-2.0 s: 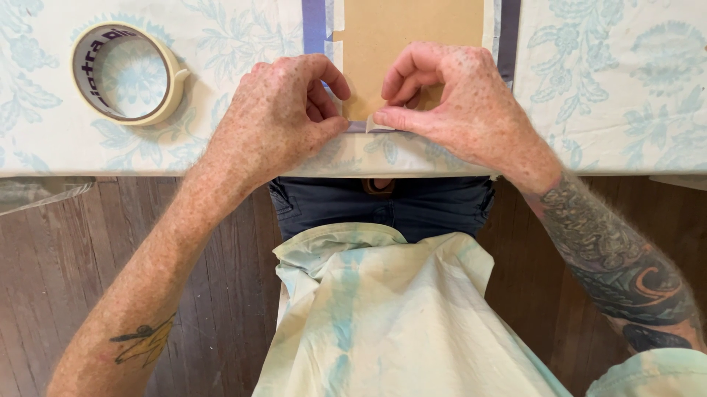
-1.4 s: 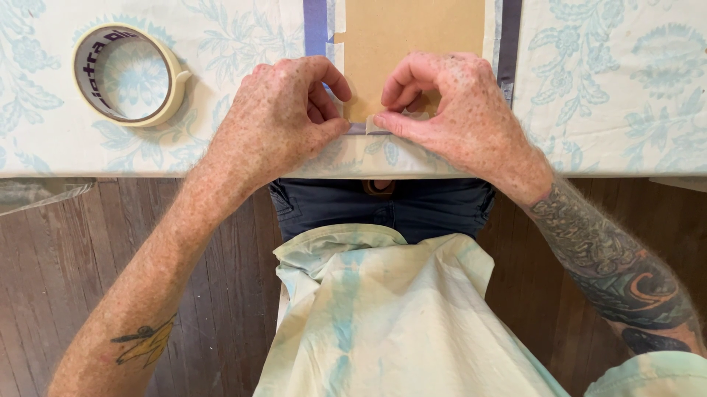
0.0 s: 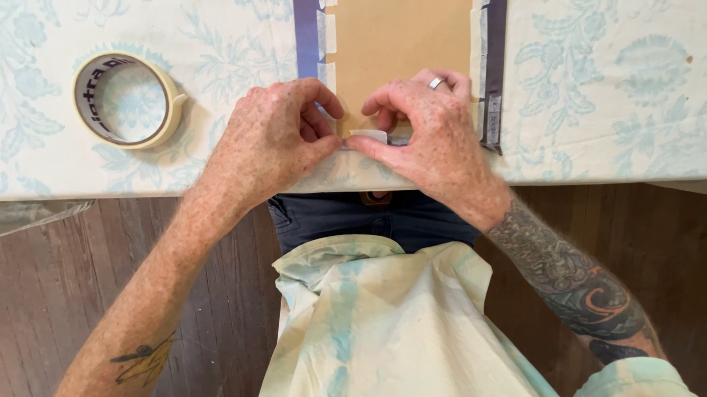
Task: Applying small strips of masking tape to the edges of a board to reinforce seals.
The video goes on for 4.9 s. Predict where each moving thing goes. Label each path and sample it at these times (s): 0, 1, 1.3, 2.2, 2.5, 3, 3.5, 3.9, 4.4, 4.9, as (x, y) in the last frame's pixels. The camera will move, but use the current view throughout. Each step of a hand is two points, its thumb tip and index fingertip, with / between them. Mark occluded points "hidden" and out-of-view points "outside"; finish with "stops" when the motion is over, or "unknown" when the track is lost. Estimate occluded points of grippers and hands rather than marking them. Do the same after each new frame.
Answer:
left hand: (325, 137)/(336, 124) (334, 142)/(345, 140) (331, 144)/(344, 143) (357, 141)/(354, 144) (353, 143)/(352, 145) (355, 141)/(347, 141) (351, 141)/(346, 141) (346, 137)/(342, 144) (340, 133)/(340, 142) (343, 133)/(342, 138)
right hand: (347, 144)/(367, 115) (363, 151)/(364, 115) (361, 151)/(368, 106) (406, 137)/(383, 106) (388, 152)/(385, 126) (377, 153)/(387, 139) (380, 144)/(389, 140) (375, 142)/(387, 138) (375, 137)/(385, 135) (373, 140)/(388, 132)

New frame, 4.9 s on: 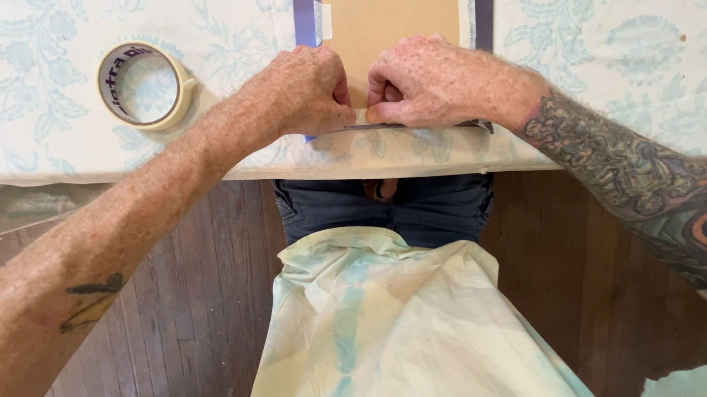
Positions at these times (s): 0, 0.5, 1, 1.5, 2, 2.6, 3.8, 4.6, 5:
small strip of masking tape: (361, 116) (362, 118) (361, 117) (363, 117) (366, 125) (366, 129) (367, 123) (378, 124) (378, 124)
left hand: (341, 113)/(341, 120) (339, 112)/(341, 120) (339, 111)/(339, 114) (340, 116)/(341, 112) (350, 127)/(330, 124) (366, 128)/(327, 124) (344, 126)/(331, 114) (391, 169)/(364, 105) (388, 156)/(365, 110)
right hand: (370, 119)/(385, 113) (373, 124)/(384, 114) (373, 119)/(385, 113) (376, 119)/(388, 111) (380, 130)/(401, 99) (389, 127)/(400, 98) (390, 127)/(399, 103) (409, 119)/(393, 100) (376, 106)/(389, 112)

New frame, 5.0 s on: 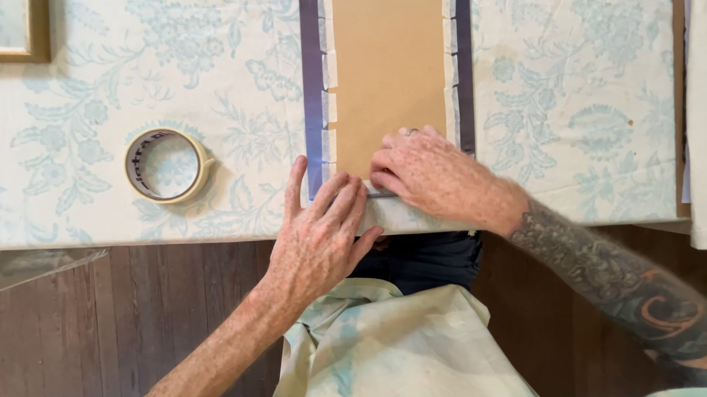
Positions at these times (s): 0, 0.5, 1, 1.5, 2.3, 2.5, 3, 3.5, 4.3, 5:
roll of masking tape: (166, 164) (166, 164) (166, 164) (166, 164) (166, 164) (190, 179) (201, 180) (222, 171) stops
left hand: (382, 225)/(361, 185) (381, 224)/(357, 184) (379, 220)/(361, 186) (401, 242)/(381, 176) (217, 203)/(179, 165) (222, 208)/(209, 172) (231, 201)/(229, 173) (247, 200)/(247, 165) (253, 185)/(251, 147) (264, 176)/(267, 155)
right hand: (370, 179)/(381, 182) (378, 181)/(392, 187) (397, 184)/(411, 188) (439, 190)/(438, 188) (380, 159)/(367, 141) (283, 181)/(260, 128) (237, 182)/(212, 152) (250, 168)/(243, 151) (290, 164)/(297, 151) (265, 172)/(263, 156)

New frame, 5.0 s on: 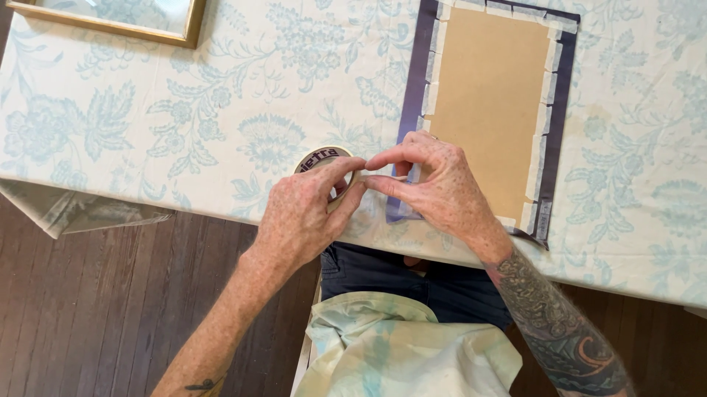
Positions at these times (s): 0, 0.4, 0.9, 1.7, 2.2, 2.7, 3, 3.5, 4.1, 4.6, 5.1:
roll of masking tape: (326, 173) (332, 192) (282, 193) (258, 151) stops
small strip of masking tape: (373, 174) (366, 174) (317, 182) (405, 317) (470, 247) (451, 223) (438, 213) (416, 216) (411, 211) (406, 214) (405, 213)
left hand: (361, 184)/(367, 166) (360, 173)/(366, 172) (309, 175)/(317, 175) (306, 153)/(304, 122) (390, 223)/(383, 222) (393, 210)/(394, 203) (391, 207)/(397, 205) (387, 208)/(382, 212) (384, 206)/(387, 192) stops
right hand: (365, 181)/(367, 166) (364, 177)/(366, 169) (318, 180)/(324, 174) (404, 331)/(394, 299) (473, 250)/(481, 243) (456, 223)/(458, 198) (446, 215)/(448, 207) (426, 215)/(424, 208) (417, 204)/(428, 198) (410, 209)/(420, 204) (409, 210)/(419, 201)

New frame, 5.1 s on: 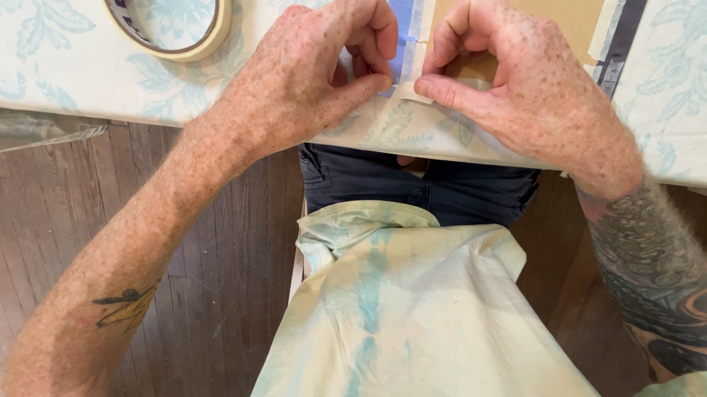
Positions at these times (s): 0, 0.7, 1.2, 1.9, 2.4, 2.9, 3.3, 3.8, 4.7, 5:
left hand: (372, 82)/(383, 59) (376, 85)/(384, 62) (377, 85)/(383, 61) (375, 87)/(380, 61) (388, 97)/(385, 61) (377, 86)/(383, 59) (381, 85)/(384, 61) (381, 87)/(385, 54) (374, 95)/(408, 67) (381, 111)/(405, 72)
right hand: (419, 86)/(436, 69) (402, 95)/(435, 70) (400, 92)/(435, 68) (391, 92)/(429, 74) (402, 89)/(429, 66) (407, 116)/(424, 63) (424, 93)/(428, 45) (425, 91)/(419, 41) (420, 95)/(432, 94) (419, 98)/(430, 92)

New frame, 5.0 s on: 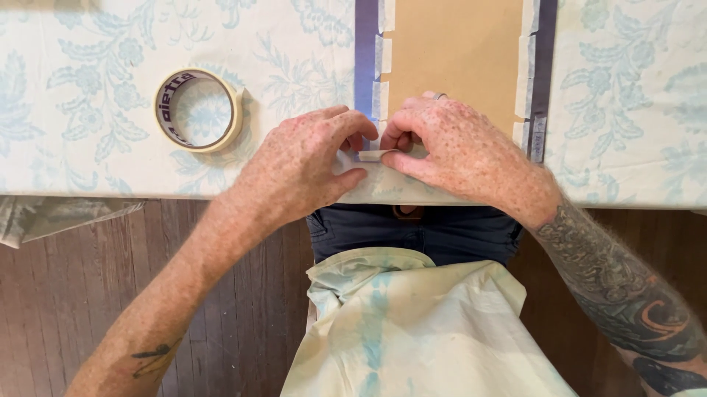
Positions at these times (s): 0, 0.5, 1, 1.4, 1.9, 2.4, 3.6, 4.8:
small strip of masking tape: (374, 156) (381, 155) (379, 156) (381, 156) (376, 154) (375, 151) (380, 142) hidden
left hand: (355, 173)/(370, 143) (355, 159)/(369, 146) (373, 162)/(361, 153) (368, 157)/(367, 150) (365, 142)/(352, 149) (363, 127)/(353, 128) (364, 114)/(368, 110) (382, 125)/(369, 109)
right hand: (382, 160)/(392, 155) (386, 164)/(384, 151) (390, 159)/(399, 158) (395, 165)/(397, 158) (386, 160)/(397, 153) (385, 154)/(397, 149) (385, 147)/(406, 147) (382, 142)/(403, 132)

